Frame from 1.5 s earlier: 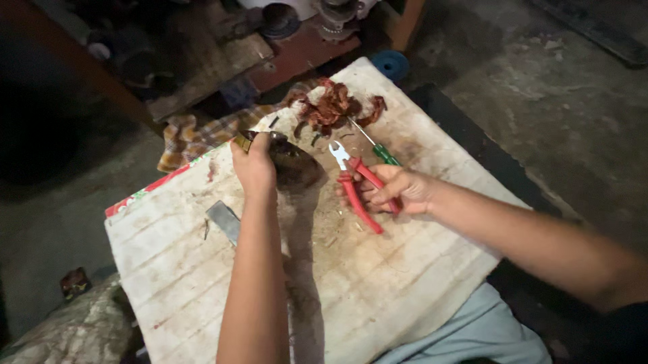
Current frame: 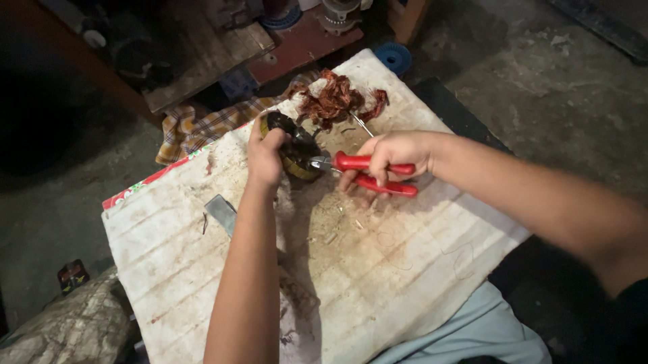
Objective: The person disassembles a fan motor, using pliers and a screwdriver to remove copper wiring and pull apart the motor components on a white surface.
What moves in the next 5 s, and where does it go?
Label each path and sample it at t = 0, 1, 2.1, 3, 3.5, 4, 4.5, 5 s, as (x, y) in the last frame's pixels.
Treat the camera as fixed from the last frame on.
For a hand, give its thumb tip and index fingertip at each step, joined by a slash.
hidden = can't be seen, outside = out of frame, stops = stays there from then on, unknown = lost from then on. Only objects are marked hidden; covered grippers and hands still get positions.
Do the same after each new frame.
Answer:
red-handled cutting pliers: (359, 171) (350, 199) (345, 188) (342, 174) (338, 186) (340, 182) (345, 175) (339, 188)
left hand: (278, 133)/(268, 113) (280, 139)/(279, 115) (276, 136)/(274, 118) (269, 131)/(265, 116) (274, 130)/(269, 113) (275, 124)/(269, 106) (276, 117)/(277, 112) (271, 113)/(276, 111)
right hand: (380, 182)/(341, 191) (378, 199)/(348, 200) (357, 171)/(353, 174) (341, 157)/(340, 156) (329, 173)/(325, 160) (340, 176)/(332, 169) (348, 157)/(347, 167) (348, 178)/(342, 181)

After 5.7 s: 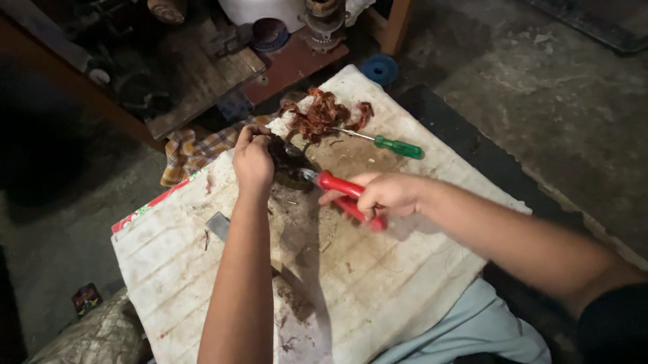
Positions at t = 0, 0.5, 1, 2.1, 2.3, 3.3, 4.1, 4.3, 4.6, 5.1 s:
round metal fan motor stator: (283, 161) (280, 161) (281, 163) (283, 164) (282, 163) (280, 156) (282, 154) (281, 158) (282, 174) (288, 175)
red-handled cutting pliers: (342, 192) (339, 199) (340, 199) (347, 203) (345, 201) (325, 198) (327, 202) (335, 198) (340, 203) (336, 204)
left hand: (264, 136)/(268, 132) (261, 141)/(265, 136) (261, 146)/(264, 141) (292, 171)/(273, 154) (295, 175)/(272, 156) (263, 144)/(269, 149) (267, 145)/(268, 143) (269, 141)/(260, 136) (296, 135)/(273, 147) (276, 149)/(274, 149)
right hand: (369, 218)/(324, 204) (360, 216)/(353, 204) (371, 199)/(323, 203) (345, 219)/(323, 220) (338, 215)/(331, 220) (337, 211)/(332, 205) (339, 221)/(332, 211) (360, 204)/(318, 196) (369, 208)/(316, 204) (355, 203)/(312, 201)

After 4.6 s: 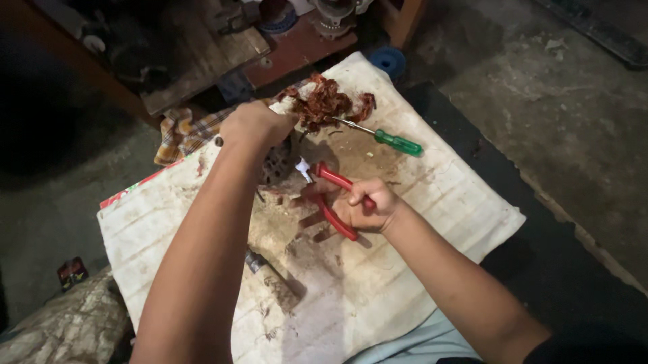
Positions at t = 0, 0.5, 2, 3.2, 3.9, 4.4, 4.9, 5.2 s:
red-handled cutting pliers: (331, 193) (327, 194) (328, 193) (329, 192) (328, 186) (323, 194) (316, 203) (317, 205)
left hand: (292, 121)/(268, 131) (271, 133)/(269, 133) (269, 140)/(271, 151) (267, 150)/(268, 120) (248, 147)/(243, 138) (245, 149)/(241, 133) stops
right hand: (360, 200)/(307, 192) (346, 194)/(303, 189) (342, 195)/(301, 190) (345, 193)/(304, 188) (347, 193)/(306, 179) (346, 211)/(302, 185) (352, 209)/(292, 200) (347, 211)/(290, 209)

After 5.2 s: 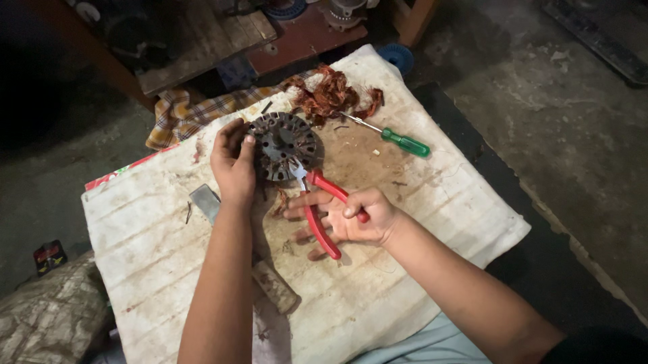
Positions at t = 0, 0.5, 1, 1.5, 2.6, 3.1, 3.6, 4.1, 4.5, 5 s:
round metal fan motor stator: (281, 147) (284, 146) (281, 147) (281, 145) (275, 145) (283, 127) (269, 137) (275, 140) (277, 142) (280, 143)
red-handled cutting pliers: (322, 201) (321, 198) (320, 181) (331, 188) (357, 159) (359, 159) (358, 154) (356, 156) stops
left hand: (250, 138)/(240, 122) (255, 144)/(248, 121) (263, 141)/(236, 123) (258, 140)/(245, 124) (293, 178)/(295, 113) (281, 178)/(278, 101) (300, 149)/(219, 122) (263, 124)/(252, 127) (272, 130)/(258, 133) (268, 129)/(258, 131)
right hand: (354, 210)/(293, 203) (330, 205)/(291, 205) (327, 177)/(295, 194) (355, 215)/(314, 206) (377, 174)/(338, 150) (378, 173)/(340, 153) (379, 169)/(342, 149) (374, 176)/(339, 149) (367, 172)/(344, 151) (367, 182)/(341, 155)

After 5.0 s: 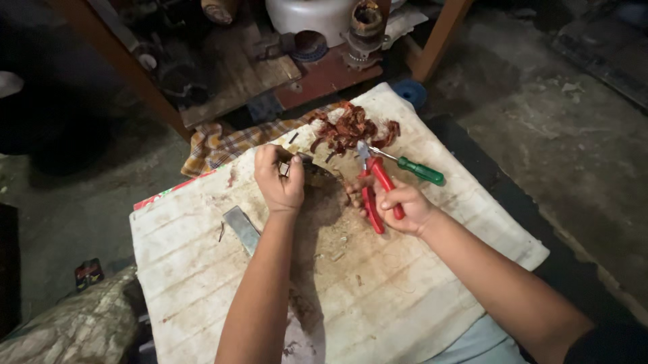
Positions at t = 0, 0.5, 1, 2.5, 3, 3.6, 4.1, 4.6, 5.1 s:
round metal fan motor stator: (306, 170) (312, 172) (313, 174) (317, 160) (318, 165) (324, 161) (329, 162) (324, 157) (331, 157)
red-handled cutting pliers: (376, 185) (365, 176) (354, 172) (346, 129) (346, 135) (353, 137) (367, 144) (355, 124) (366, 132)
stained white cloth: (334, 243) (334, 243) (334, 243) (324, 246) (322, 249) (330, 244) stops
left hand: (295, 158)/(286, 160) (299, 160)/(289, 159) (295, 161)/(291, 159) (272, 185)/(228, 162) (241, 170)/(206, 143) (329, 168)/(305, 159) (329, 171)/(306, 161) (356, 178)/(294, 159) (353, 172)/(302, 154)
right hand: (386, 206)/(361, 181) (386, 207)/(364, 184) (386, 205)/(368, 189) (379, 135)/(362, 116) (371, 135)/(361, 123) (372, 148)/(369, 123) (387, 157)/(388, 138) (378, 126)/(356, 101) (396, 140)/(401, 129)

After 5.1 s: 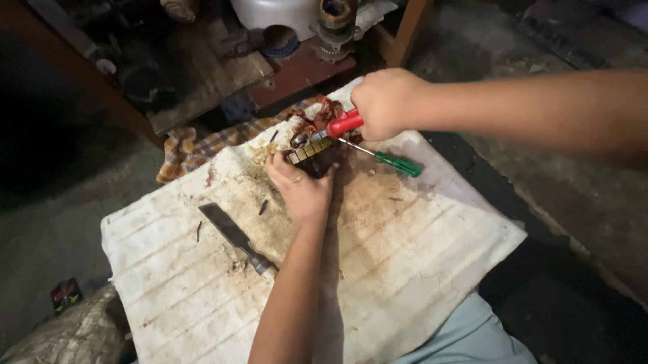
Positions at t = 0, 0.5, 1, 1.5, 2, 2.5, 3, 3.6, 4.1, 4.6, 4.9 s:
round metal fan motor stator: (310, 151) (304, 155) (288, 162) (291, 160) (291, 161) (288, 160) (293, 160) (287, 158) (288, 160) (263, 160) (269, 159)
red-handled cutting pliers: (344, 123) (358, 119) (352, 147) (351, 157) (353, 166) (354, 177) (350, 201) (347, 186) (357, 164) (352, 154) (340, 152)
left hand: (334, 165)/(280, 148) (332, 162)/(261, 150) (323, 188)/(250, 144) (328, 174)/(252, 144) (325, 168)/(250, 138) (322, 175)/(286, 149) (304, 176)/(277, 146) (300, 173)/(267, 146) (272, 178)/(256, 148) (224, 181)/(241, 149) (225, 178)/(248, 150)
right hand: (374, 129)/(379, 118) (390, 130)/(385, 94) (375, 162)/(359, 122) (370, 178)/(361, 145) (374, 182)/(364, 166) (371, 197)/(365, 174) (359, 238)/(347, 214) (362, 221)/(351, 190) (376, 183)/(365, 147) (344, 168)/(350, 150) (338, 162)/(342, 147)

